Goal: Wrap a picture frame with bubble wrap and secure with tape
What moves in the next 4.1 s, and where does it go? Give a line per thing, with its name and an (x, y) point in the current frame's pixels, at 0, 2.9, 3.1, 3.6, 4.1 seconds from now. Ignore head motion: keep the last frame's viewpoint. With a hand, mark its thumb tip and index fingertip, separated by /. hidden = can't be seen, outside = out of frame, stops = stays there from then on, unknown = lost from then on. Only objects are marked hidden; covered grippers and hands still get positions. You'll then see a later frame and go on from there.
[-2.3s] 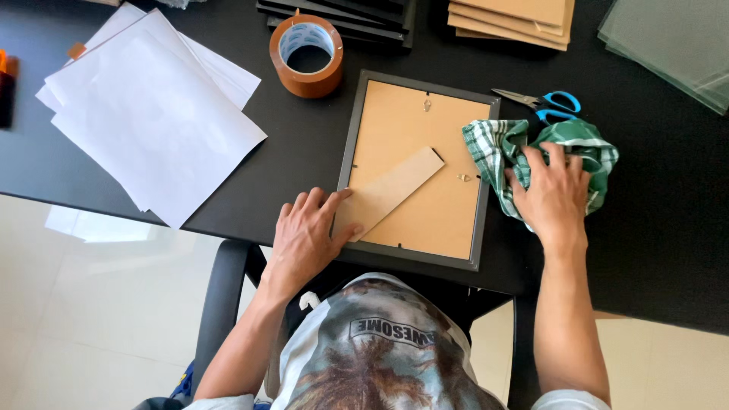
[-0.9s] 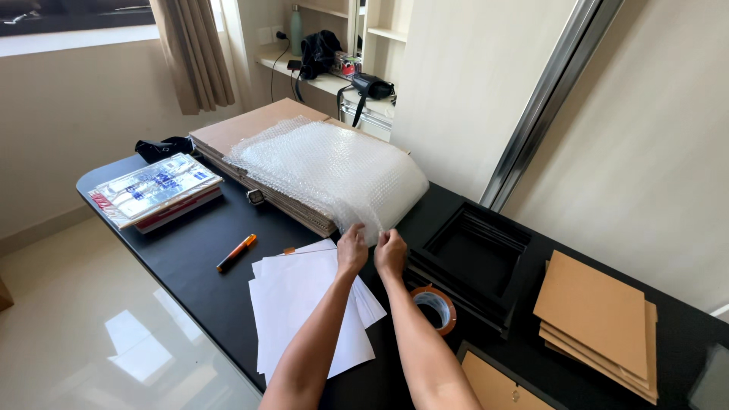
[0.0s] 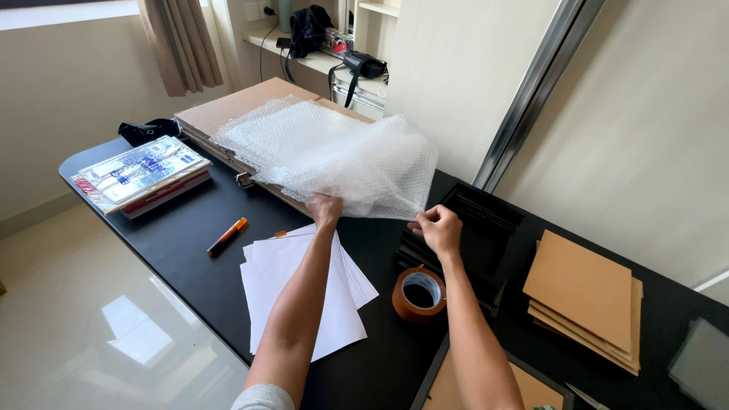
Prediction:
bubble wrap sheet: (347, 165) outside (603, 395) (579, 390) (561, 394)
left hand: (334, 197)/(334, 199) (635, 344)/(639, 319) (538, 379)/(540, 348) (488, 331)/(493, 303) (507, 297)/(497, 303)
right hand: (416, 216)/(417, 218) outside outside outside outside

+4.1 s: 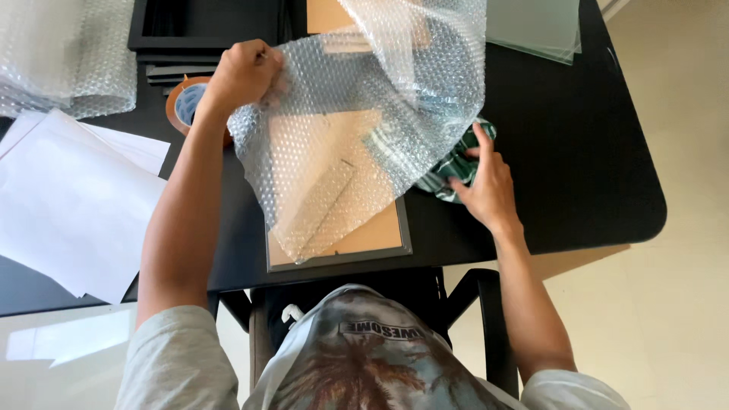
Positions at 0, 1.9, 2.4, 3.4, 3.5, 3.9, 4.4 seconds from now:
bubble wrap sheet: (370, 120) (358, 102) (361, 87) (361, 119) (358, 123) (377, 125) (386, 116)
green plaid cloth: (439, 162) (536, 140) stops
left hand: (274, 59)/(273, 73) (237, 158)/(213, 120) (242, 183)/(253, 174) (289, 189)/(269, 157) (284, 203)/(260, 171) (295, 206)/(268, 212) (276, 203)/(275, 225)
right hand: (447, 184)/(482, 124) outside outside (343, 207)/(343, 194) (347, 195)/(352, 189) (377, 168)/(374, 172) (396, 156)/(394, 162)

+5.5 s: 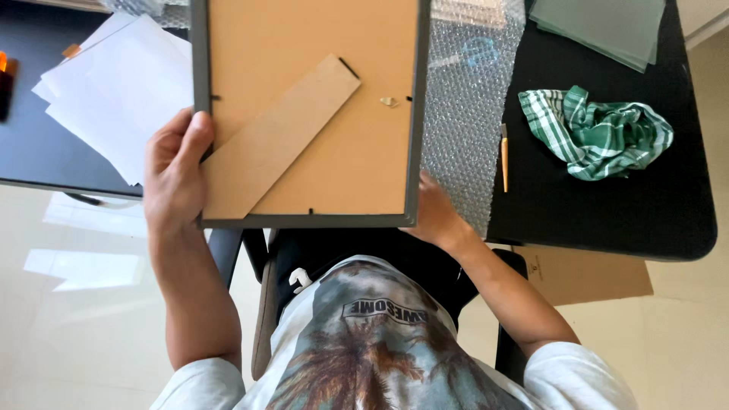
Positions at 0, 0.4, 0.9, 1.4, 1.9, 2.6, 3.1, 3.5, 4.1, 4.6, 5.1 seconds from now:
bubble wrap sheet: (467, 114) (422, 105) (422, 105) (422, 105) (422, 105) (422, 105) (422, 113) (414, 134) stops
black picture frame with brown backing: (310, 97) (424, 104) (428, 122) (422, 113) (427, 105) (426, 105) (418, 135) stops
left hand: (202, 116)/(209, 134) (346, 98)/(355, 101) (365, 119)/(355, 120) (367, 116)/(352, 111) (367, 108)/(356, 105) (369, 110)/(356, 107) (380, 228)/(375, 202) (374, 227)/(368, 230) (382, 195)/(373, 197) (377, 188)/(362, 185) (373, 214)/(371, 204)
right hand: (390, 205)/(381, 190) (499, 154)/(492, 141) (475, 163)/(487, 155) (474, 156)/(485, 147) (478, 143)/(489, 137) (476, 143)/(488, 134) (425, 238)/(434, 207) (436, 237)/(435, 234) (447, 213)/(450, 210) (447, 203)/(459, 204) (454, 193)/(467, 193)

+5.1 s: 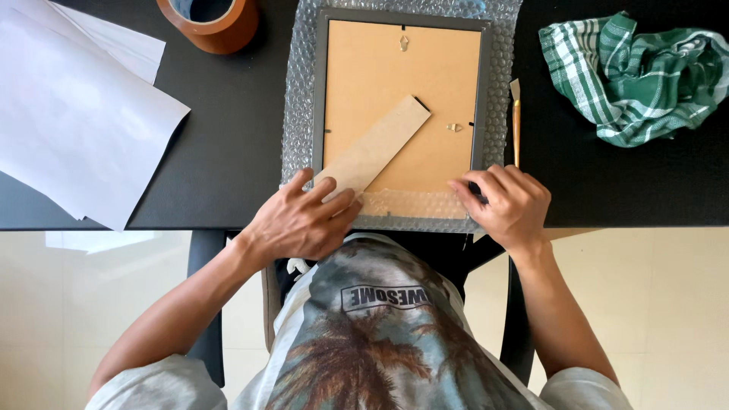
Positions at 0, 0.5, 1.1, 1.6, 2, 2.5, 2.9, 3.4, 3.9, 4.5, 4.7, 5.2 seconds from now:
bubble wrap sheet: (399, 108) (398, 110) (400, 108) (398, 111) (398, 111) (399, 108) (399, 110) (397, 111) (396, 114) (397, 115) (394, 118) (398, 127)
black picture frame with brown backing: (399, 123) (399, 123) (399, 123) (399, 123) (399, 123) (399, 123) (399, 123) (399, 123) (399, 123) (399, 126) (396, 129) (401, 146)
left hand: (353, 225)/(351, 212) (356, 233)/(354, 203) (363, 260)/(366, 199) (330, 228)/(359, 198) (338, 232)/(360, 183) (349, 235)/(365, 185) (356, 230)/(357, 182) (369, 226)/(368, 207) (373, 225)/(367, 205) (366, 222)/(367, 210) (363, 218)/(364, 214) (372, 248)/(368, 227)
right hand: (451, 183)/(467, 182) (399, 232)/(403, 216) (398, 232)/(400, 214) (399, 229)/(400, 212) (405, 225)/(399, 216) (400, 237)/(400, 188) (403, 237)/(404, 180) (402, 232)/(419, 202) (399, 228)/(408, 211) (395, 228)/(406, 213) (398, 227)/(408, 216) (400, 241)/(415, 234)

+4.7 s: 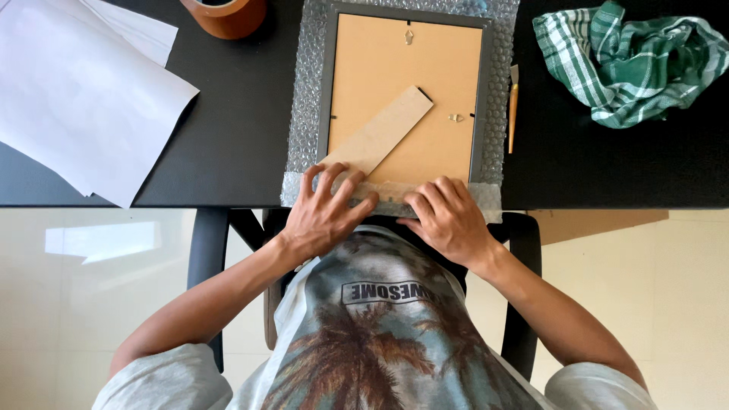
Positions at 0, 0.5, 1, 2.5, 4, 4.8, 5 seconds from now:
bubble wrap sheet: (402, 100) (406, 107) (416, 100) outside (400, 39) (396, 44) (395, 44)
black picture frame with brown backing: (403, 112) (408, 126) (427, 110) outside (403, 73) (402, 71) (397, 70)
left hand: (368, 200)/(370, 196) (377, 228)/(373, 207) (250, 95)/(256, 108) (373, 13)/(423, 31) unknown
right hand: (402, 210)/(412, 199) (405, 222)/(419, 215) (445, 207)/(462, 210) outside (423, 169)/(429, 164) (408, 181)/(422, 157) (413, 181)/(421, 141)

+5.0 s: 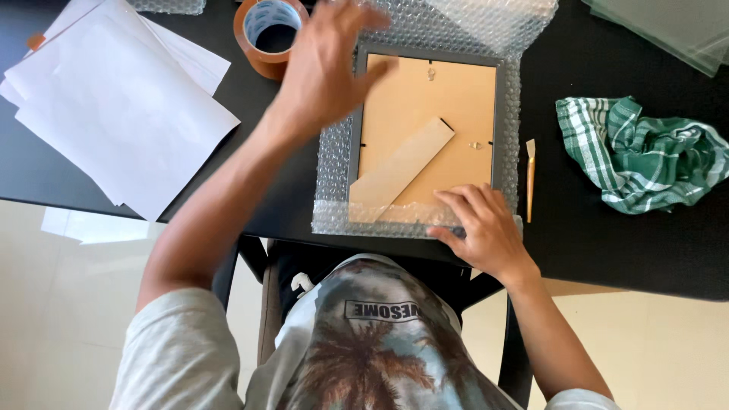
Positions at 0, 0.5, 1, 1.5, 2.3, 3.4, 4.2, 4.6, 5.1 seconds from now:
left hand: (381, 46)/(370, 16) (386, 217)/(378, 204) (387, 210)/(376, 205) (391, 214)/(388, 217) (385, 240)/(390, 205) (371, 231)/(384, 186) (345, 230)/(393, 196) (363, 229)/(385, 184) (380, 218)/(366, 151)
right hand: (425, 236)/(436, 200) (427, 210)/(438, 207) (426, 206)/(440, 205) (435, 205)/(450, 206) (421, 237)/(426, 214) (415, 243)/(420, 207) (421, 234)/(417, 207) (418, 232)/(422, 211) (410, 230)/(412, 209)

